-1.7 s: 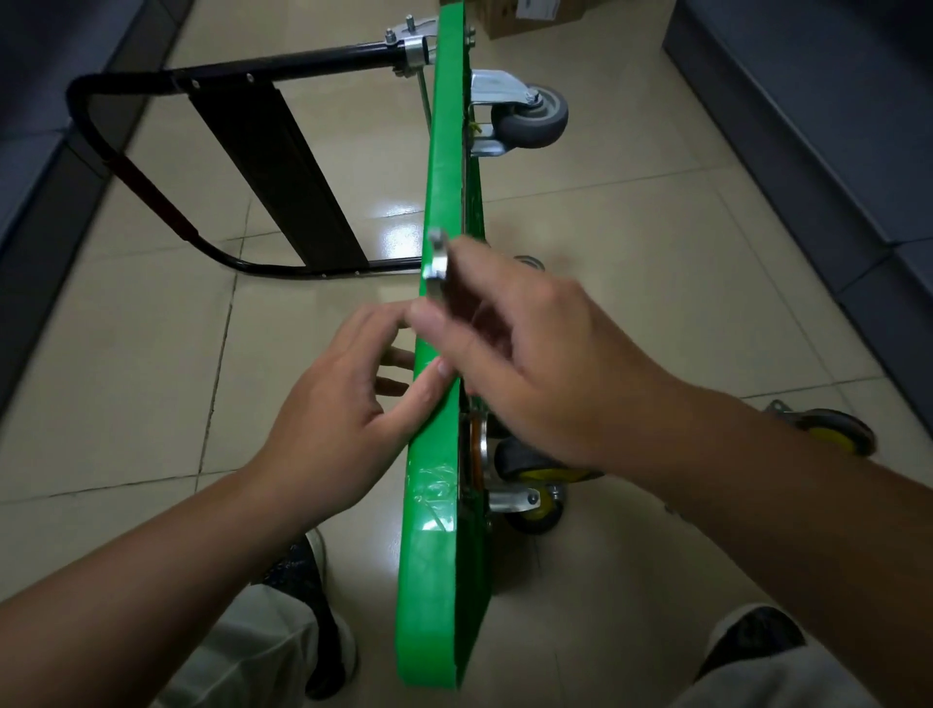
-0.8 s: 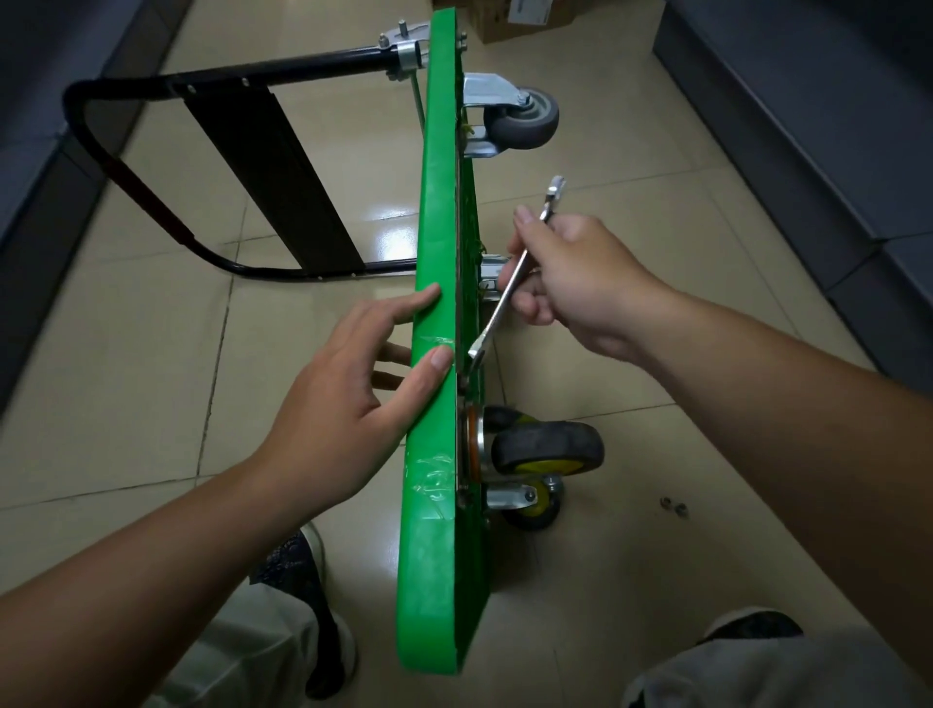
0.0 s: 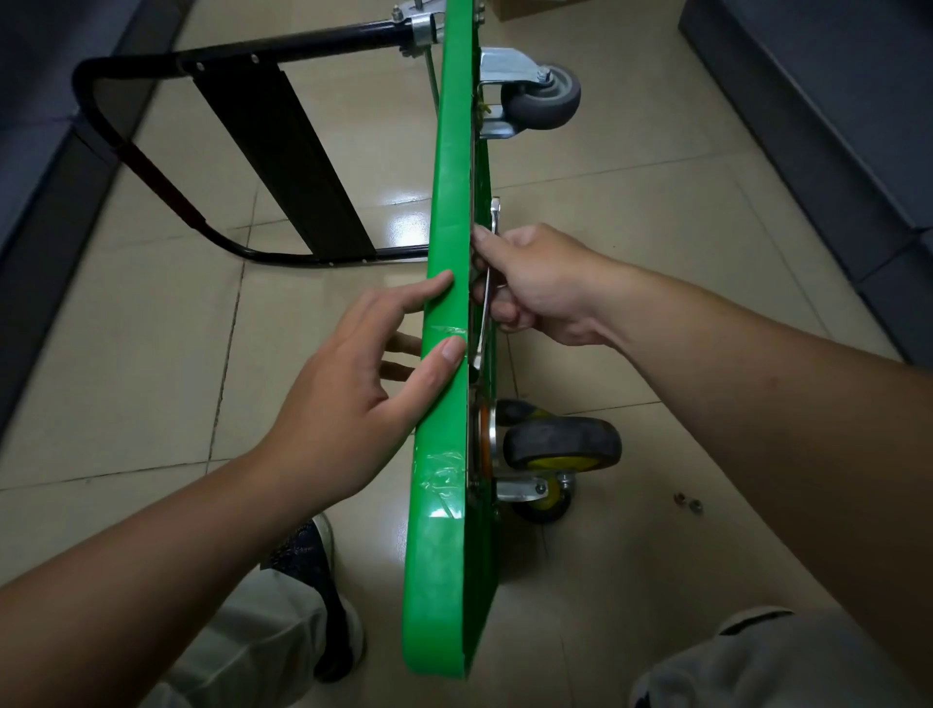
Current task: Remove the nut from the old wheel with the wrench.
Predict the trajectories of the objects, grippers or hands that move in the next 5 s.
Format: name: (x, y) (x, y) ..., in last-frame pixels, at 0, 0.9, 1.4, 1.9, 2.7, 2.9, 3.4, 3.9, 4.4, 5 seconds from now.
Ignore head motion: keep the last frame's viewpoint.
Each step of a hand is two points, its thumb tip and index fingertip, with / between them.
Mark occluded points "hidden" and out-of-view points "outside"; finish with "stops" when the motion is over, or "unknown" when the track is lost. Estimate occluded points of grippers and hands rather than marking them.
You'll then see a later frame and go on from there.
silver open-end wrench: (487, 289) (486, 449) (567, 249) (503, 263) (495, 283) (493, 272) (487, 447) (602, 254) (512, 258) (503, 285)
right hand: (473, 225)/(465, 262) (471, 440)/(472, 423) (585, 156)/(563, 219) (496, 191)/(499, 237) (477, 215)/(486, 260) (475, 198)/(480, 252) (455, 436)/(467, 424) (611, 141)/(580, 222) (496, 179)/(503, 231) (496, 214)/(477, 267)

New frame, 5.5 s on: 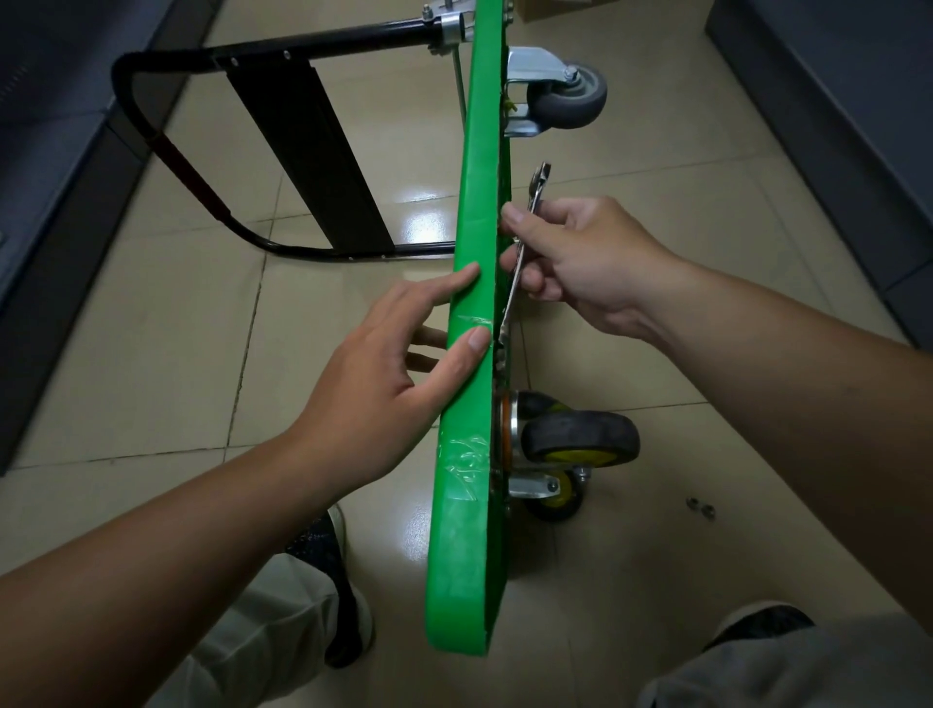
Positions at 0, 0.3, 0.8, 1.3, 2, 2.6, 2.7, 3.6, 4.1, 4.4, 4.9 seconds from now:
silver open-end wrench: (519, 260) (522, 251) (517, 274) (520, 269) (510, 278) (457, 467) (453, 485) (570, 363) stops
right hand: (510, 209)/(498, 231) (509, 202)/(503, 229) (504, 221)/(497, 248) (517, 217)/(522, 235) (507, 227)/(508, 242) (479, 432)/(457, 414) (477, 444)/(452, 420) (499, 357)/(513, 375) (502, 348)/(509, 373) (502, 378)/(506, 358) (498, 375)/(505, 367)

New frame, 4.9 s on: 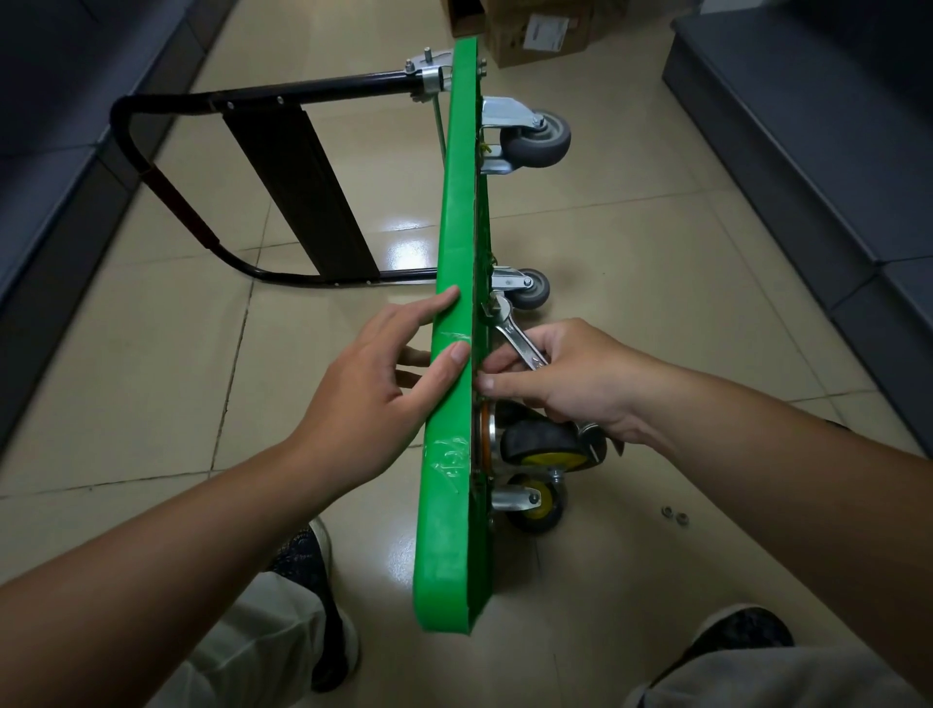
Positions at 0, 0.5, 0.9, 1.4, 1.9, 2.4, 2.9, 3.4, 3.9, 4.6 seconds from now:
left hand: (459, 351)/(456, 284) (457, 351)/(457, 284) (459, 350)/(459, 283) (459, 351)/(458, 285) (460, 350)/(457, 285) (459, 350)/(458, 283) (461, 350)/(458, 284) (460, 350)/(456, 283) (452, 374)/(449, 313) (459, 367)/(455, 312)
right hand: (476, 385)/(483, 379) (477, 378)/(483, 380) (477, 358)/(494, 388) (477, 359)/(497, 388) (478, 375)/(486, 373) (482, 396)/(487, 367) (477, 374)/(486, 374) (479, 389)/(485, 373) (479, 378)/(487, 378) (478, 370)/(486, 382)

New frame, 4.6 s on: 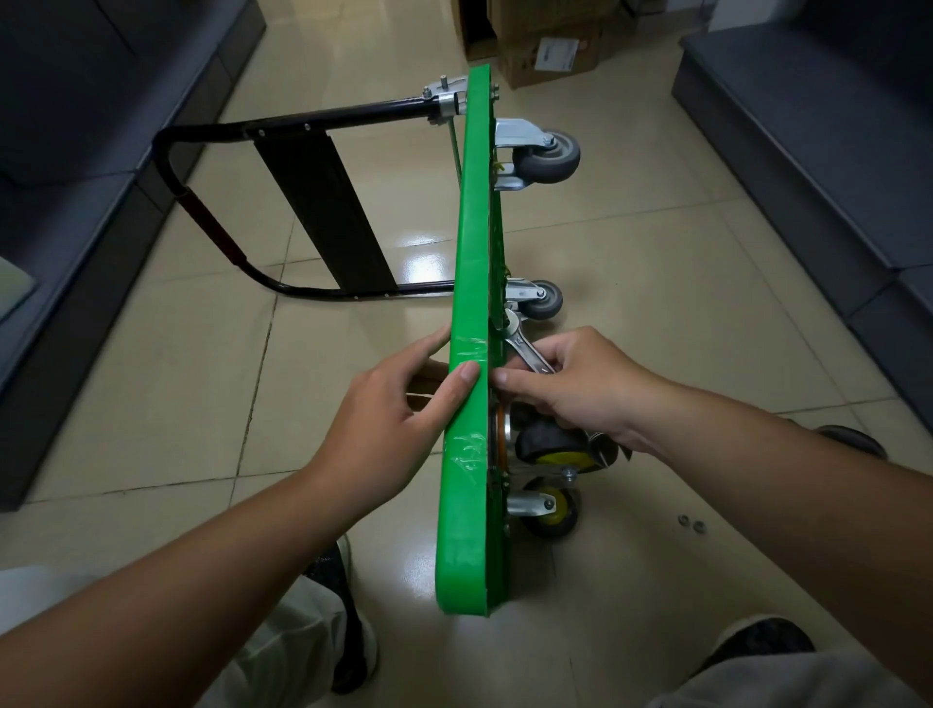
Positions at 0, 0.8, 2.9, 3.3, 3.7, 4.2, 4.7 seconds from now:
silver open-end wrench: (555, 381) (555, 376) hidden (639, 308) (558, 313) (519, 339) (507, 365)
small steel hex nut: (496, 381) (496, 384) (692, 536) stops
right hand: (493, 373)/(500, 386) (499, 398)/(504, 374) unknown

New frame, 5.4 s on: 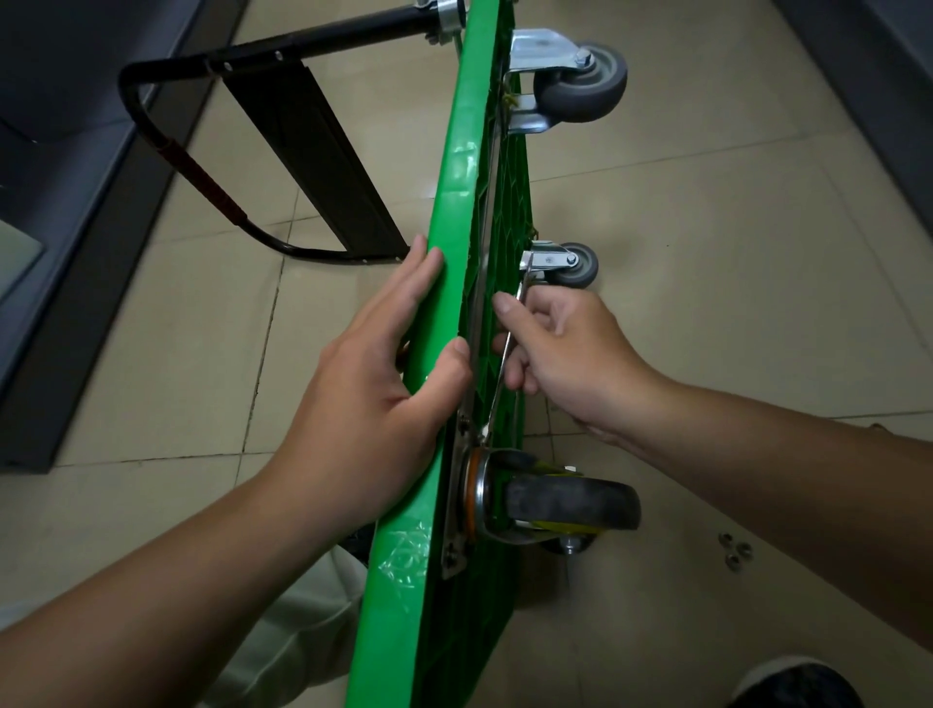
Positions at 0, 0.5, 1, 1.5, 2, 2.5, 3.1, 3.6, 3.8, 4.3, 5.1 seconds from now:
silver open-end wrench: (504, 358) (511, 393) (559, 382) (521, 349) (495, 349) (508, 400) (538, 338) (510, 370) (499, 390) (511, 355) (543, 339)
left hand: (462, 345)/(434, 248) (434, 324)/(435, 243) (436, 329)/(434, 242) stops
right hand: (493, 295)/(499, 331) (482, 407)/(489, 419) (530, 371)/(533, 387) (522, 279)/(521, 318) (484, 294)/(484, 329) (490, 420)/(491, 424) (550, 273)/(537, 311) (512, 321)/(509, 351) (498, 349)/(497, 377) (503, 310)/(495, 338) (553, 284)/(542, 319)

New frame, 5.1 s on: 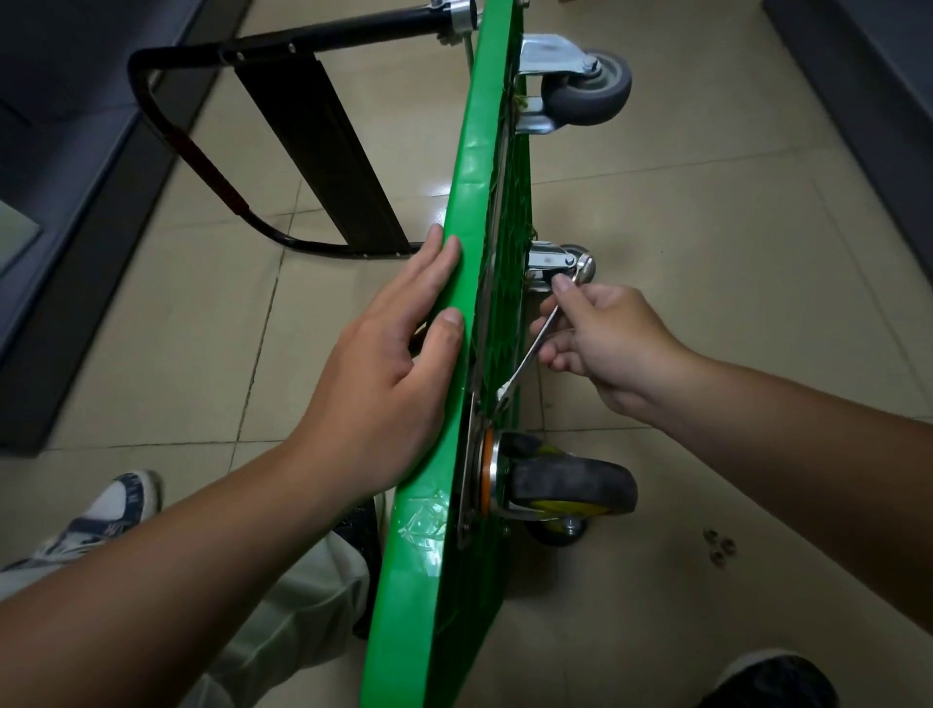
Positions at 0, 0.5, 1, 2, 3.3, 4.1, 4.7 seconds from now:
silver open-end wrench: (544, 330) (518, 361) (507, 347) (528, 337) (522, 350) (534, 345) (505, 326)
left hand: (452, 310)/(449, 232) (450, 310)/(448, 234) (451, 312)/(449, 236) (451, 308)/(449, 232) (454, 311)/(452, 235) (454, 312)/(451, 231) (516, 424)/(449, 235)
right hand: (556, 278)/(543, 311) (523, 314)/(511, 342) (501, 296)/(501, 331) (538, 287)/(528, 316) (525, 312)/(510, 324) (537, 281)/(537, 314) (488, 272)/(506, 305)

